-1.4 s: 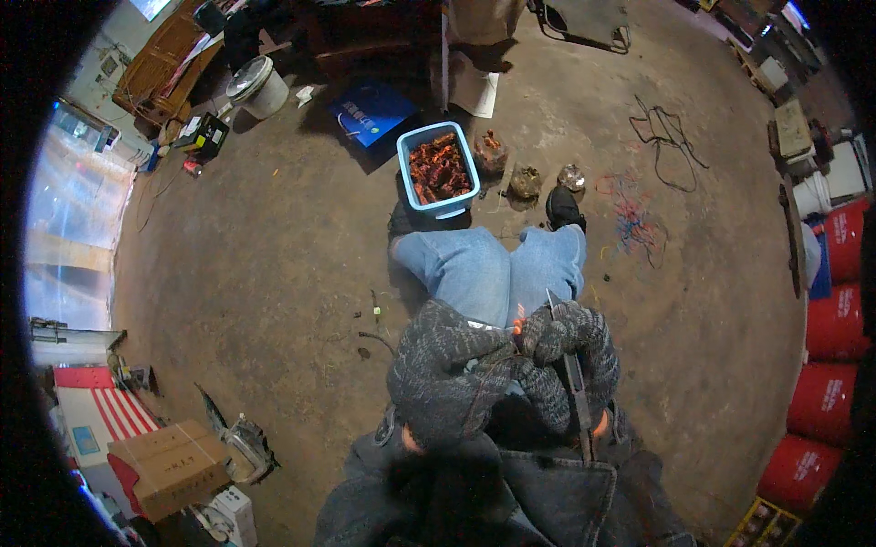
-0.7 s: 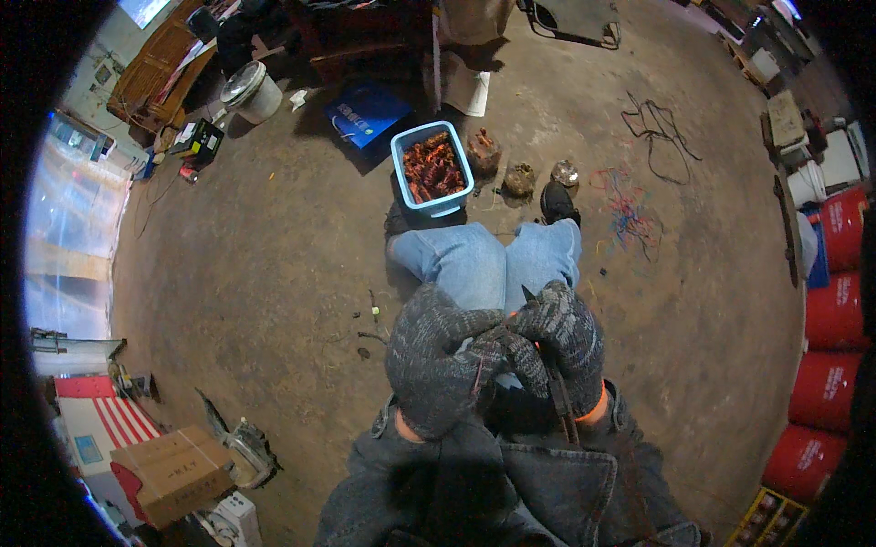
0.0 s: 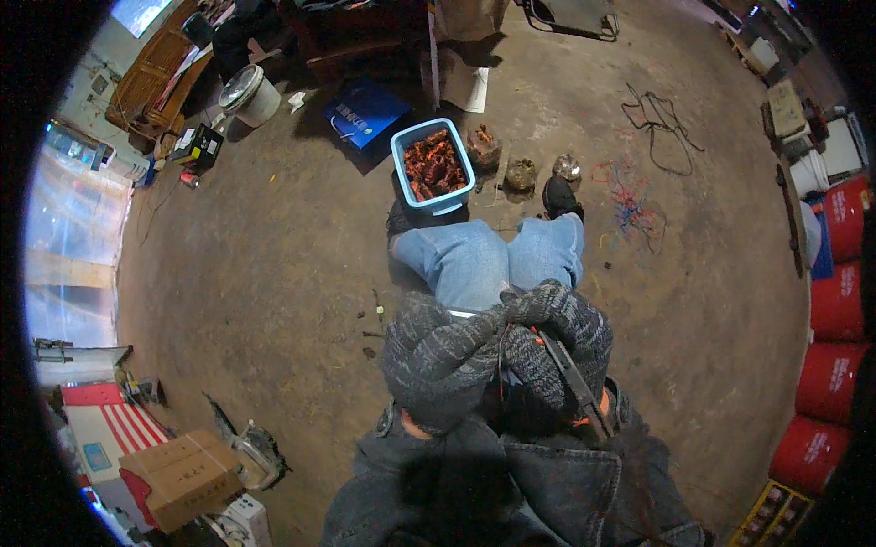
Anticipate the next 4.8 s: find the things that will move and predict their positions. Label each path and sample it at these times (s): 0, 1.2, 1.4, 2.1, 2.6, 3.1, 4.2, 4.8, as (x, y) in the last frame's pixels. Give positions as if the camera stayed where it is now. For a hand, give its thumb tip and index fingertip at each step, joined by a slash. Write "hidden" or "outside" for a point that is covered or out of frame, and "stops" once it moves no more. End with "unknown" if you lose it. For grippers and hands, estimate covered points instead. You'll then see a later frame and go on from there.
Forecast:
metal utility knife: (572, 380) (589, 395) (584, 390) (578, 389) (554, 400) (560, 421) (558, 386) (525, 400)
thin insulated copper wire: (502, 353) (490, 421) (465, 325) (477, 303) (492, 290) (518, 360) (491, 328) (477, 335)
left hand: (492, 340)/(491, 320) (423, 324)/(421, 321) (425, 323)/(425, 321) (463, 345)/(456, 332) (482, 347)/(474, 324) (495, 354)/(493, 326) (476, 334)/(480, 318) (458, 324)/(458, 303)
right hand: (511, 345)/(510, 311) (531, 339)/(531, 320) (534, 336)/(538, 316) (504, 349)/(503, 325) (514, 337)/(521, 322) (506, 354)/(501, 314) (500, 350)/(501, 318) (481, 386)/(480, 357)

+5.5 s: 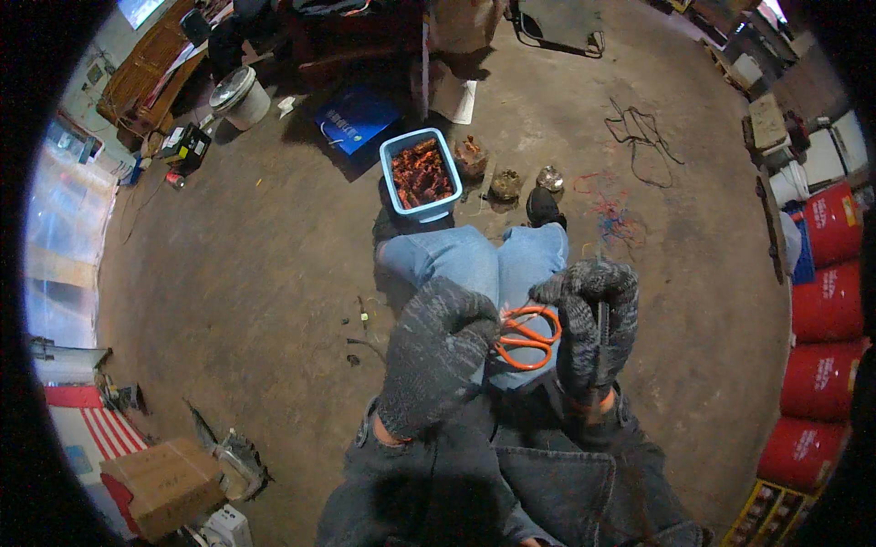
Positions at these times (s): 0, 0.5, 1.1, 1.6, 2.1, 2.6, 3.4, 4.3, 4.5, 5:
metal utility knife: (602, 335) (576, 343) (566, 358) (604, 372) (559, 388) (535, 383) (588, 347) (575, 353) (527, 335) (517, 342)
thin insulated copper wire: (509, 313) (540, 331) (533, 314) (516, 316) (515, 320) (509, 314) (537, 304) (504, 291) (516, 282) (500, 277)
left hand: (481, 328)/(484, 318) (517, 354)/(517, 336) (517, 346)/(521, 313) (503, 343)/(504, 325) (516, 355)/(512, 327) (477, 314)/(468, 301) (494, 308)/(485, 274) (500, 326)/(499, 302) (492, 295)/(489, 279) (482, 367)/(474, 345)
right hand: (586, 294)/(587, 278) (557, 283)/(572, 267) (546, 306)/(569, 282) (563, 298)/(550, 279) (520, 336)/(532, 322) (516, 336)/(526, 322) (587, 277)/(598, 261) (520, 312)/(525, 277) (501, 293)/(511, 264) (521, 302)/(525, 285)

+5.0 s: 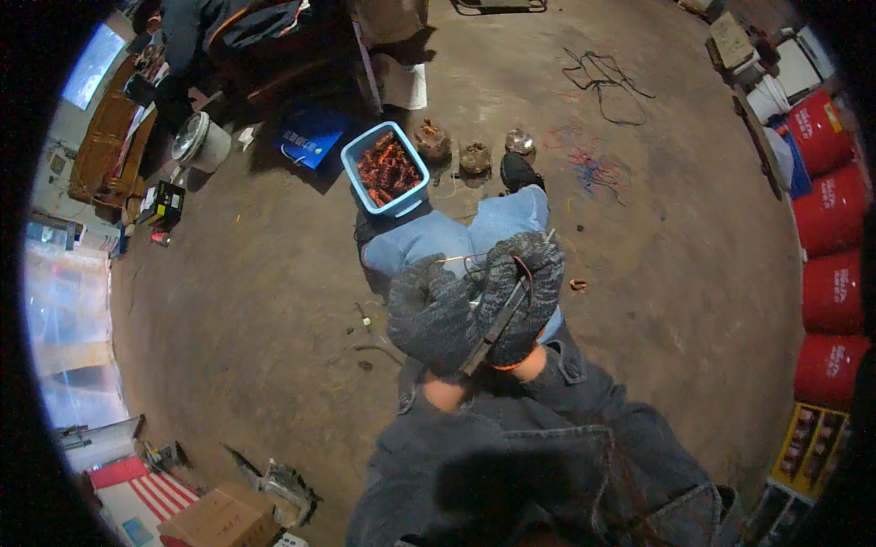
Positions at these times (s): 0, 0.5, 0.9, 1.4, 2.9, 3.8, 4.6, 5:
metal utility knife: (500, 321) (538, 265) (576, 253) (549, 255) (551, 325) (590, 349) (570, 323) (633, 260)
thin insulated copper wire: (472, 257) (468, 248) (481, 246) (390, 302) (472, 317) (484, 316) (389, 290) (408, 306)
left hand: (479, 350)/(466, 330) (435, 293)/(440, 277) (367, 327)/(371, 317) (367, 302)/(355, 271) (458, 338)/(461, 330) (472, 318)/(464, 318) (344, 308)/(347, 294) (372, 305)/(380, 294)
right hand: (495, 280)/(496, 260) (521, 215)/(529, 212) (546, 211)/(542, 198) (509, 230)/(510, 224) (475, 315)/(467, 289) (514, 283)/(505, 268) (532, 275)/(545, 261) (617, 211)/(629, 191)

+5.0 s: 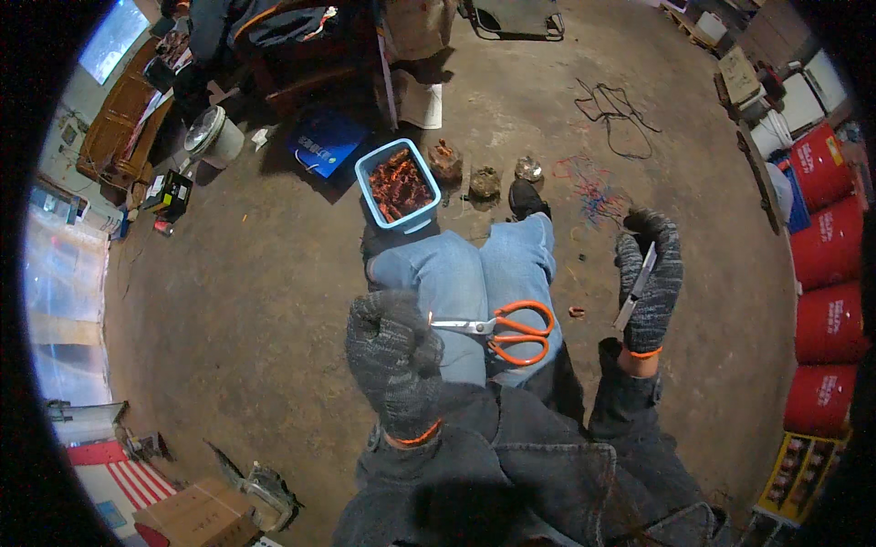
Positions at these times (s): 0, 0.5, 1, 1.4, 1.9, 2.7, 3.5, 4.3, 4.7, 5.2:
metal utility knife: (638, 287) (664, 329) (565, 398) (572, 424) (532, 424) (525, 415) (509, 421) (505, 422) (502, 425) (495, 427)
thin insulated copper wire: (430, 317) (456, 298) (464, 322) (465, 364) (467, 357) (464, 353) (458, 354) (456, 352) (451, 352) (444, 352)
left hand: (396, 313)/(402, 304) (433, 309)/(430, 306) (461, 355)/(451, 348) (457, 373)/(445, 344) (456, 373)/(446, 343) (461, 378)/(448, 340) (445, 366)/(441, 338) (437, 350)/(431, 330) stops
right hand: (626, 241)/(638, 222) (618, 266)/(597, 232) (484, 409)/(466, 355) (477, 409)/(458, 360) (479, 401)/(461, 354) (476, 391)/(456, 346) (477, 396)/(455, 353) (470, 392)/(445, 352) (467, 395)/(441, 362) (469, 410)/(441, 356)

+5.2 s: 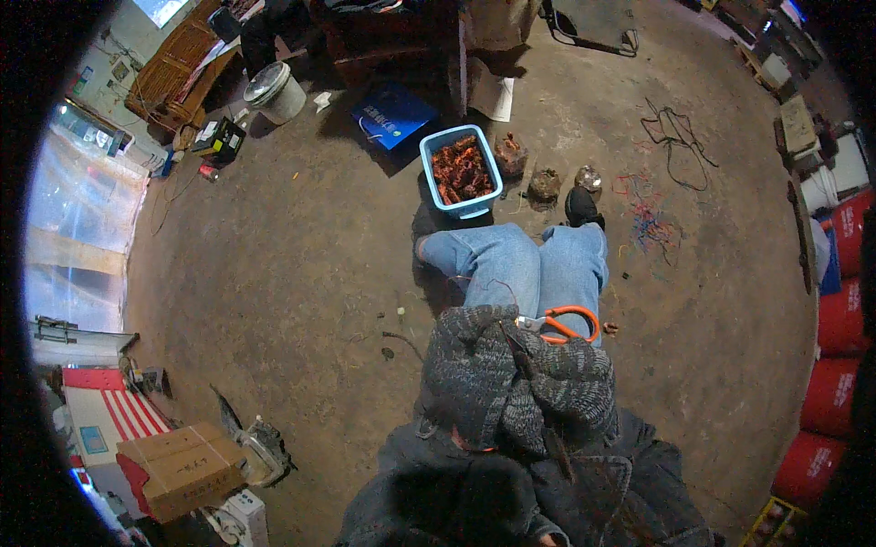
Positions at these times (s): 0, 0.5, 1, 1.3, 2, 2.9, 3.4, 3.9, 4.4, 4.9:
metal utility knife: (547, 421) (541, 422) (536, 424) (535, 425) (577, 414) (600, 382) (598, 388) (580, 390) (567, 396) (548, 404)
thin insulated copper wire: (509, 339) (504, 341) (500, 339) (500, 340) (483, 329) (539, 295) (539, 323) (519, 332) (517, 329) (498, 327)
left hand: (500, 343)/(496, 321) (495, 331)/(496, 315) (490, 327)/(492, 306) (488, 335)/(500, 310) (474, 319)/(477, 294) (530, 323)/(523, 285) (531, 332)/(523, 302) (517, 336)/(526, 312) (504, 333)/(509, 302) (502, 329)/(502, 311)
right hand: (525, 400)/(510, 342) (510, 399)/(501, 354) (509, 404)/(499, 370) (512, 408)/(502, 383) (519, 382)/(512, 345) (540, 353)/(562, 337) (534, 359)/(557, 343) (535, 365)/(539, 333) (515, 373)/(529, 348) (503, 385)/(503, 356)

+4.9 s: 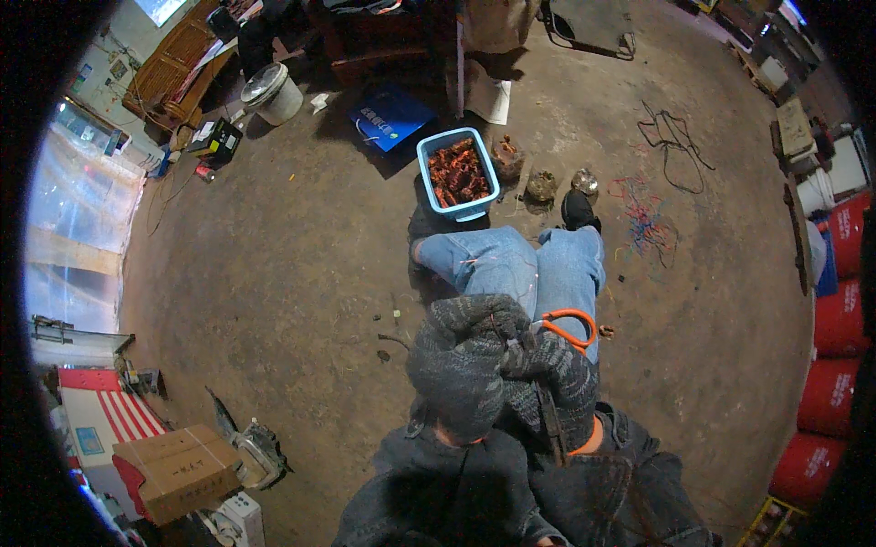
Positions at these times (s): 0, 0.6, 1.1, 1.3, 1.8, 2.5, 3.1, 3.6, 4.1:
metal utility knife: (546, 408) (605, 424) (585, 417) (585, 418) (582, 418) (565, 429) (560, 430) stops
thin insulated copper wire: (497, 331) (515, 345) (526, 336) (527, 336) (527, 337) (525, 346) (526, 343) (524, 341) (518, 342)
left hand: (501, 333)/(501, 315) (508, 343)/(503, 324) (522, 353)/(514, 331) (527, 357)/(516, 331) (523, 358)/(513, 333) (514, 360)/(510, 331) (516, 351)/(512, 323) (512, 339)/(514, 321) (511, 336)/(516, 316)
right hand: (502, 388)/(502, 360) (549, 374)/(548, 338) (542, 360)/(535, 333) (544, 360)/(538, 333) (551, 367)/(544, 340) (551, 367)/(539, 341) (547, 375)/(538, 356) (546, 375)/(538, 351) (540, 373)/(534, 344)

